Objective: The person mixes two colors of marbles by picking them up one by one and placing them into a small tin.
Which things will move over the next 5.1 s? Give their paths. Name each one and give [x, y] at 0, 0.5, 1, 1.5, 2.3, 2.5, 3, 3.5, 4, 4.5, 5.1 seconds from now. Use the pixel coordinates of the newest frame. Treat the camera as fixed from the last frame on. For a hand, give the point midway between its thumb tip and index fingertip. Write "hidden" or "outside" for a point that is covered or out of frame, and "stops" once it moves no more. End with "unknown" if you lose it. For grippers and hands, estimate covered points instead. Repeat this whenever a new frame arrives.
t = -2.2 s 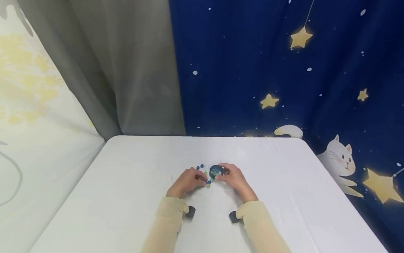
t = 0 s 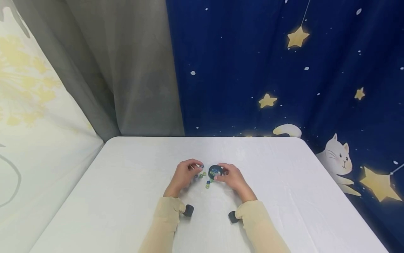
left hand: [198, 167] [198, 163] [202, 163] [204, 163] [206, 163] [205, 163] [204, 171] [203, 179] [204, 186] stops

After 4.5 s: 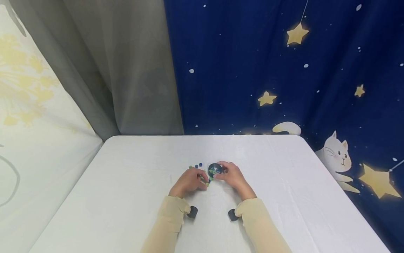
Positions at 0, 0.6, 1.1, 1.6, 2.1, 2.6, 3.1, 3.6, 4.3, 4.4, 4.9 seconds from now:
yellow-green glass marble: [207, 185] [206, 183] [205, 180] [205, 175] [204, 167] [205, 161] [206, 159] [208, 160] hidden hidden hidden
left hand: [203, 185] [203, 185] [202, 182] [201, 175] [200, 167] [202, 162] [203, 159] [205, 160] [206, 162] [205, 162] [204, 166]

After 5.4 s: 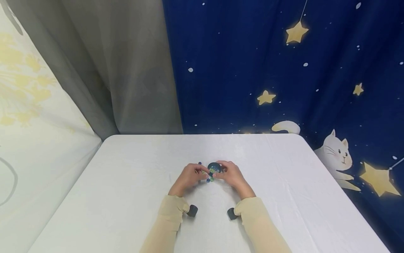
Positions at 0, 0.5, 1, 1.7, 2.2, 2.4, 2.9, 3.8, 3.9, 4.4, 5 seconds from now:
blue glass marble: [208, 181] [208, 181] [208, 180] [208, 180] [207, 178] [206, 177] [205, 171] [204, 161] [205, 160] [207, 158] [209, 159]
left hand: [205, 175] [205, 180] [205, 181] [205, 180] [204, 178] [204, 178] [201, 173] [201, 161] [201, 160] [203, 159] [206, 159]

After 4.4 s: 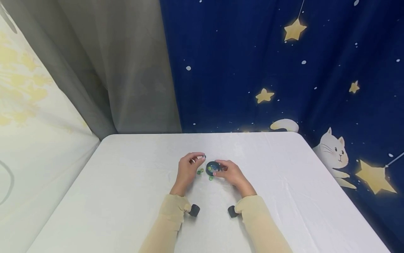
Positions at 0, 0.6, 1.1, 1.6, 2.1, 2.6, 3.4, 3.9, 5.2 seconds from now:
green glass marble: [211, 178] [211, 178] [211, 178] [211, 178] [211, 178] [211, 178] [210, 177] [208, 176] [206, 162]
left hand: [201, 157] [204, 157] [203, 160] [202, 170] [204, 176] [206, 180] [205, 180] [204, 178] [203, 163]

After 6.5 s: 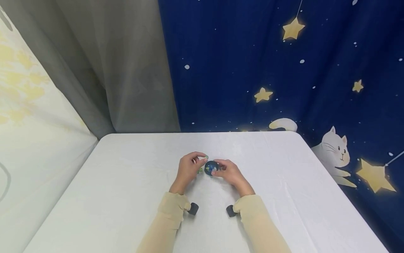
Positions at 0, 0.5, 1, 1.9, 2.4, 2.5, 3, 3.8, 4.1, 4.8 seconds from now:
left hand: [203, 159] [201, 158] [198, 159] [193, 161] [192, 166] [191, 167] [190, 171] stops

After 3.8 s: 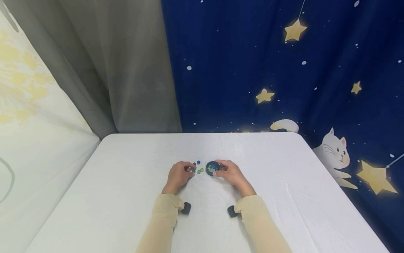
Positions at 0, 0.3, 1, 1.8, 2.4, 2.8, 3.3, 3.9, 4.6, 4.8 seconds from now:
blue glass marble: [193, 170] [193, 169] [194, 168] [196, 164] [201, 162] [201, 159] [204, 158] [209, 159] hidden hidden
left hand: [191, 172] [190, 171] [191, 169] [194, 165] [197, 163] [197, 159] [200, 158] [205, 160] [203, 160] [201, 161]

